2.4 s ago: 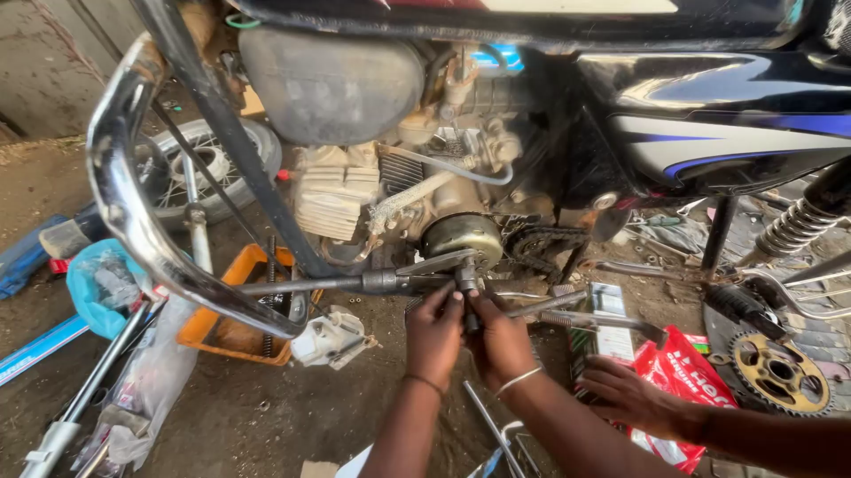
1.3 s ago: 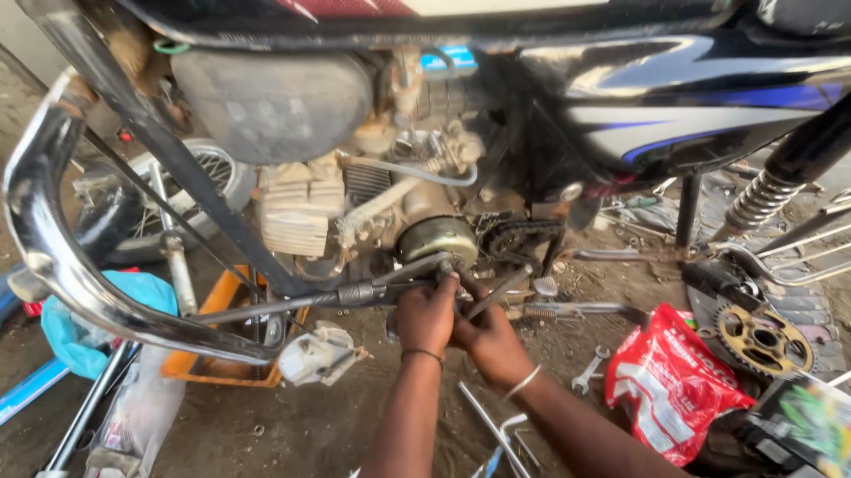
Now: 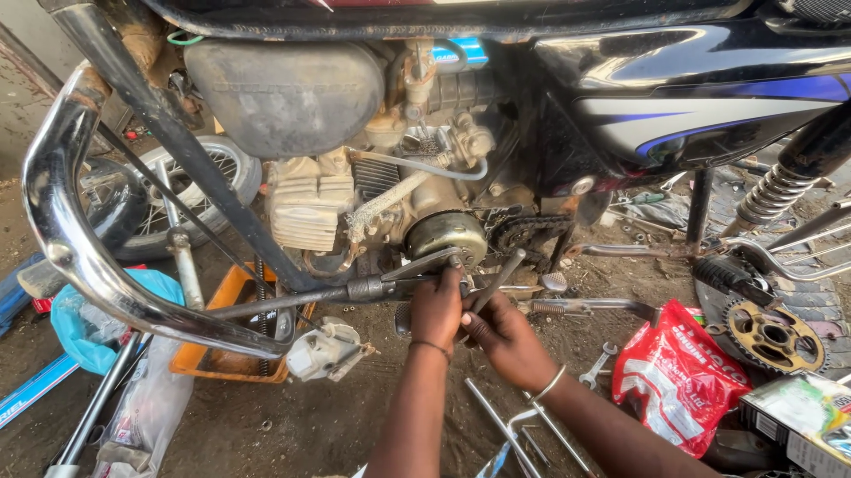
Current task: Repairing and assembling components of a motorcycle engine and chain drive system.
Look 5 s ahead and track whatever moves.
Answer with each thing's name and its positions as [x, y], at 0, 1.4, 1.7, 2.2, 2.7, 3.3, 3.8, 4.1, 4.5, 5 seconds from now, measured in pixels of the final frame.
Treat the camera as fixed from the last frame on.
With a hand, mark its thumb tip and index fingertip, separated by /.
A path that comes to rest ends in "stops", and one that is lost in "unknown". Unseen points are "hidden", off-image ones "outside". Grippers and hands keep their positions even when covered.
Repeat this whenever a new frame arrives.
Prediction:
T-handle flywheel puller: [467, 304] [465, 298] [461, 292] [467, 294] [464, 291] stops
left hand: [451, 262]/[466, 276] [459, 268]/[465, 295] [448, 265]/[456, 284] [459, 264]/[467, 275] [449, 266]/[474, 278] [456, 261]/[468, 272] [449, 264]/[466, 268] [448, 265]/[470, 277] [446, 262]/[470, 271] [443, 261]/[460, 275]
right hand: [463, 321]/[463, 314] [459, 320]/[457, 316] [462, 316]/[459, 314] [463, 314]/[460, 311] [463, 312]/[458, 308] [466, 312]/[464, 309] [470, 304]/[466, 306] stops

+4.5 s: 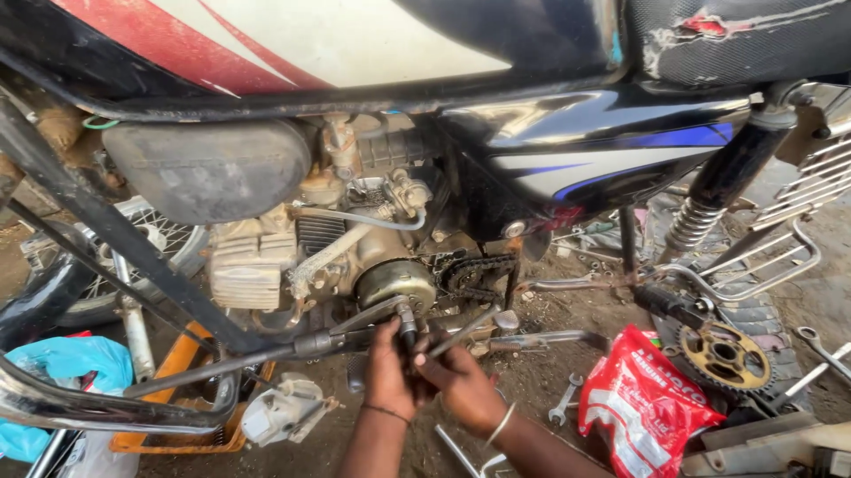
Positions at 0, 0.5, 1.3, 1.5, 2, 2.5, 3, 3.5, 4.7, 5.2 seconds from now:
left hand: [390, 317]/[416, 324] [388, 315]/[407, 328] [388, 315]/[409, 326] [400, 319]/[416, 337] [391, 318]/[407, 336] [393, 314]/[404, 326] [403, 312]/[411, 327] stops
right hand: [418, 357]/[415, 363] [416, 355]/[413, 360] [414, 354]/[415, 352] [414, 355]/[414, 353] [414, 358]/[415, 354] [412, 358]/[413, 352] [414, 355]/[417, 350] [415, 355]/[415, 347] stops

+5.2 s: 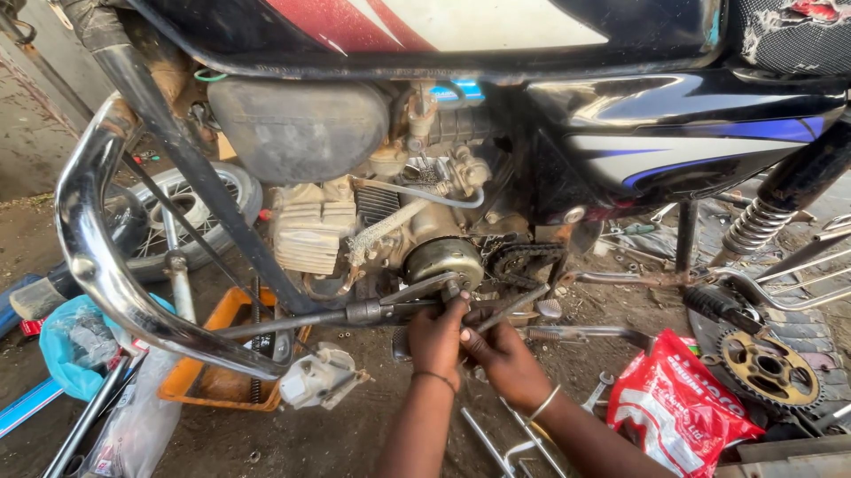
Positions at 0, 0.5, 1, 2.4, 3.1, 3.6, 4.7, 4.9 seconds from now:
right hand: [463, 334]/[463, 328] [467, 331]/[464, 327] [465, 334]/[465, 331] [465, 329]/[465, 328] [467, 330]/[466, 329] [468, 328]/[465, 330] [471, 316]/[458, 319] [474, 315]/[465, 327]

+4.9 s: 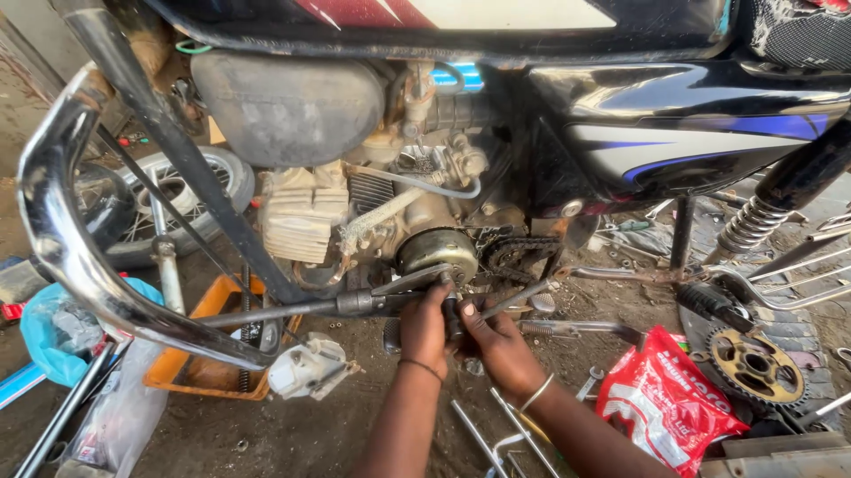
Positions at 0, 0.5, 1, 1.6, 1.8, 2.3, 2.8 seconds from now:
left hand: [442, 284]/[447, 299] [457, 287]/[451, 307] [444, 283]/[447, 301] [439, 285]/[449, 308] [437, 285]/[446, 301] [424, 291]/[439, 312] [418, 293]/[432, 307]
right hand: [468, 307]/[459, 318] [470, 307]/[457, 313] [464, 309]/[451, 316] [464, 311]/[452, 321] [465, 311]/[451, 318] [469, 307]/[460, 309] [465, 328]/[446, 350]

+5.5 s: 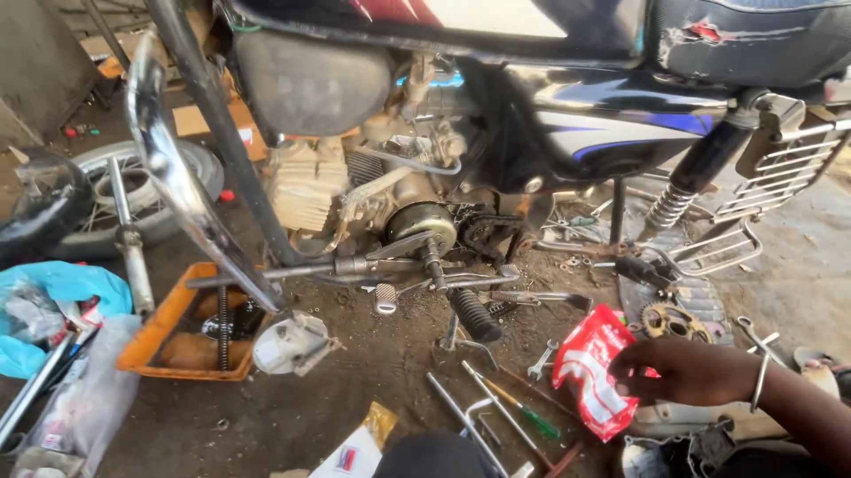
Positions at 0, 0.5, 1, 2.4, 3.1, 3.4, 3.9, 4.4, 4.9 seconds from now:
large steel spanner: hidden [499, 365] [525, 243] [475, 223] [501, 240] [575, 197] [506, 241] [502, 241] [400, 234]
right hand: [627, 387]/[609, 378] [578, 285]/[529, 289] [592, 178]/[574, 211] [519, 194]/[490, 212] [505, 317]/[507, 282] [667, 168]/[620, 192] [580, 202]/[553, 220] [574, 206]/[544, 227] [341, 250]/[356, 253]

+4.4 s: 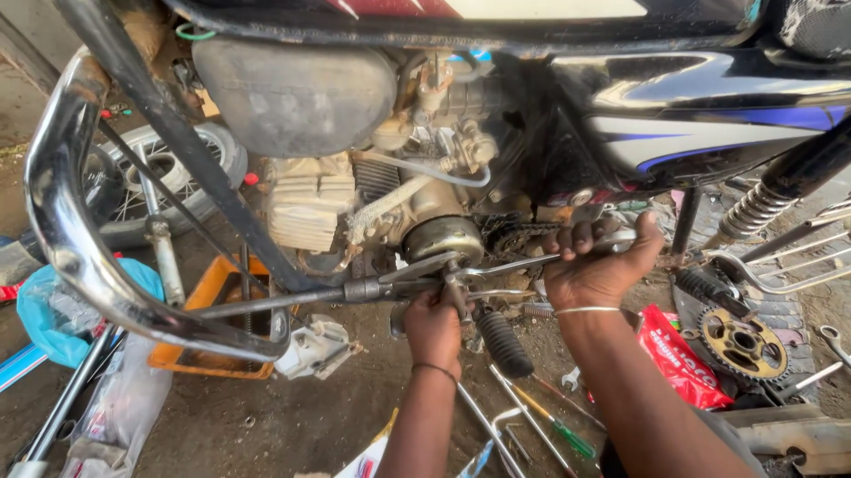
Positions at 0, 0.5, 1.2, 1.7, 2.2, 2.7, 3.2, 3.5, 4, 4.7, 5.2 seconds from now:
large steel spanner: [545, 259] [408, 261] [387, 326] [550, 233] [535, 248] [539, 243] [516, 251] [394, 281] [385, 303] [513, 241] [542, 258]
left hand: [455, 283]/[462, 287] [451, 292]/[460, 293] [453, 316]/[467, 313] [451, 298]/[454, 301] [465, 300]/[456, 298] [471, 298]/[448, 282] [458, 289]/[456, 277] [455, 292]/[454, 284] [457, 298]/[451, 286] [460, 287]/[459, 280] [455, 288]/[456, 277]
right hand: [650, 216]/[605, 244] [329, 290]/[353, 284] [306, 391]/[336, 360] [653, 166]/[608, 202] [632, 197]/[588, 221] [643, 193]/[599, 217] [608, 213]/[559, 231] [295, 311]/[339, 296] [286, 351]/[322, 329] [605, 202]/[524, 228] [662, 236]/[604, 243]

